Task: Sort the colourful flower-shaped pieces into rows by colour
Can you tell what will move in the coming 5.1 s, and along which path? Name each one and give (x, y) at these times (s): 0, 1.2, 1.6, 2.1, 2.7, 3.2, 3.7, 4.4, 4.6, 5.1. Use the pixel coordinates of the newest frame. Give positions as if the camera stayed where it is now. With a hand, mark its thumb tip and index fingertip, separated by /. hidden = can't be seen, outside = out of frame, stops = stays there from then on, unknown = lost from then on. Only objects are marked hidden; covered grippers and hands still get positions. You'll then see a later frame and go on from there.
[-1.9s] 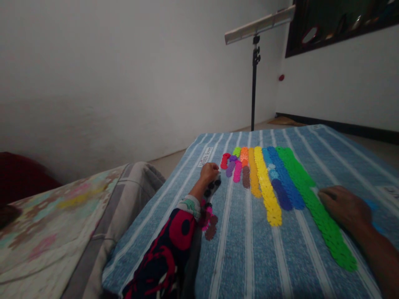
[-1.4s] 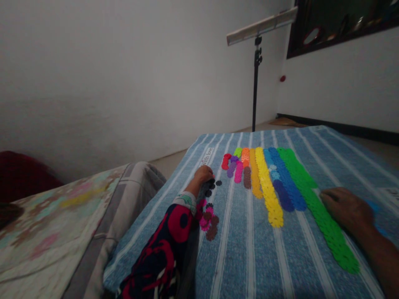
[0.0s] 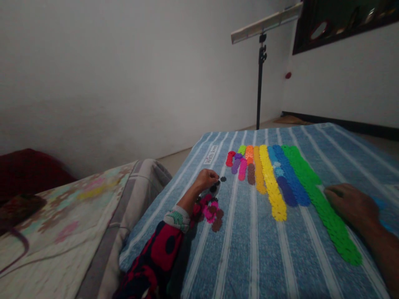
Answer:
brown flower-shaped piece: hidden (214, 209) (213, 205) (250, 180) (249, 180) hidden hidden hidden hidden hidden
brown flower-shaped piece: (220, 213) (220, 213) (220, 213) (220, 213) (220, 213) (220, 213) (221, 216) (246, 187) hidden hidden
left hand: (216, 181)/(219, 182) (211, 213)/(213, 210) (212, 204)/(215, 205) (246, 183)/(251, 183) (244, 182)/(248, 179) (217, 211)/(219, 209) (219, 219)/(219, 218) (248, 186)/(244, 185) unknown

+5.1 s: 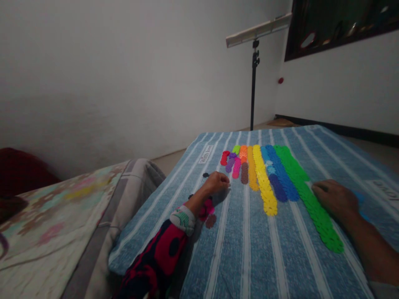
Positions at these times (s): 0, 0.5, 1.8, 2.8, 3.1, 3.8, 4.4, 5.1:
brown flower-shaped piece: (209, 224) (212, 224) (230, 195) hidden hidden hidden hidden hidden
brown flower-shaped piece: hidden hidden hidden (213, 210) (214, 211) (214, 211) (231, 192) (245, 181)
left hand: (229, 186)/(229, 186) (214, 223)/(215, 219) (230, 193)/(228, 195) (216, 193)/(218, 193) (214, 213)/(210, 213) (214, 215)/(213, 213) (231, 191)/(230, 192) (244, 181)/(246, 182)

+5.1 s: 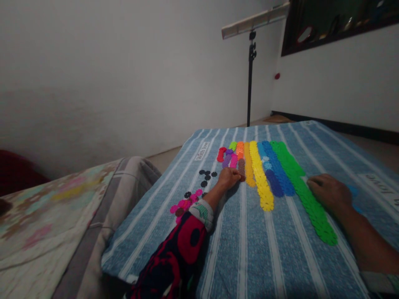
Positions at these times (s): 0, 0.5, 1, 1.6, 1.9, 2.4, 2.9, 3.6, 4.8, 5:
pink flower-shaped piece: hidden hidden hidden hidden hidden hidden (200, 209) (198, 208) (231, 172) hidden
left hand: (240, 178)/(243, 179) (239, 178)/(242, 179) (207, 188)/(208, 189) (189, 205)/(192, 206) (188, 206)/(191, 206) (191, 208)/(194, 210) (199, 215)/(199, 217) (200, 215)/(195, 213) (227, 170)/(229, 169) (218, 174)/(221, 174)

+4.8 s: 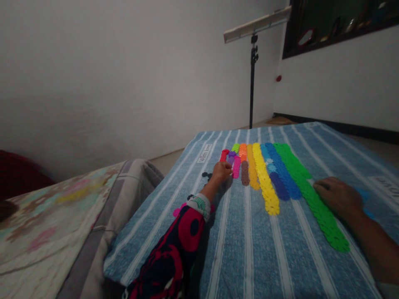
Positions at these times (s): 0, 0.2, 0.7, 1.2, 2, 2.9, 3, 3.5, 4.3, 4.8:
pink flower-shaped piece: hidden hidden hidden (209, 207) (218, 192) hidden hidden hidden hidden hidden
pink flower-shaped piece: (211, 210) (211, 210) (211, 210) (211, 210) (211, 210) (211, 210) (211, 210) (212, 210) (224, 191) (235, 176)
left hand: (230, 173)/(233, 172) (222, 177)/(224, 176) (203, 204)/(206, 202) (206, 212)/(211, 208) (217, 191)/(217, 191) (215, 178)/(217, 177) (209, 183)/(211, 183) (210, 212)/(212, 210) (225, 189)/(222, 188) (232, 176)/(234, 175)

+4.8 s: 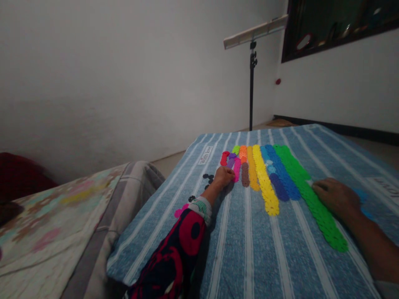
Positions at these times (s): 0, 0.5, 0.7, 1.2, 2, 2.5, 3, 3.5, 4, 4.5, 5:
pink flower-shaped piece: (205, 220) (205, 220) (205, 220) (206, 220) (227, 194) (235, 179) hidden hidden hidden hidden hidden
pink flower-shaped piece: hidden hidden hidden hidden hidden hidden hidden (198, 203) (200, 201) (228, 186) (234, 180)
left hand: (233, 178)/(234, 177) (210, 191)/(212, 191) (205, 207)/(208, 205) (203, 224)/(206, 224) (227, 191)/(228, 193) (230, 178)/(233, 177) (198, 192)/(200, 192) (198, 205)/(199, 204) (200, 201)/(197, 199) (228, 184)/(225, 184) (231, 178)/(232, 177)

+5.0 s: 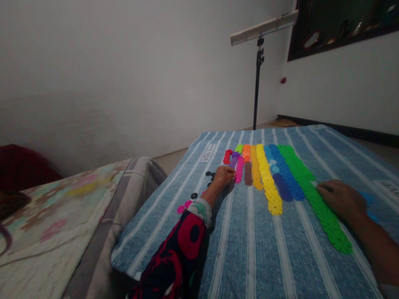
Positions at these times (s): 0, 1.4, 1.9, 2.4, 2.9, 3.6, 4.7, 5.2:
pink flower-shaped piece: hidden (228, 183) (237, 181) hidden hidden hidden hidden hidden
left hand: (234, 177)/(235, 175) (225, 182)/(224, 184) (231, 178)/(232, 178) (194, 188)/(193, 188) (188, 191)/(187, 192) (191, 208)/(188, 207) (193, 201)/(187, 202) (191, 198)/(187, 200)
right hand: (318, 185)/(316, 190) (318, 186)/(316, 190) (318, 185)/(315, 190) (318, 186)/(314, 189) (320, 185)/(317, 188) (333, 184)/(335, 188) unknown

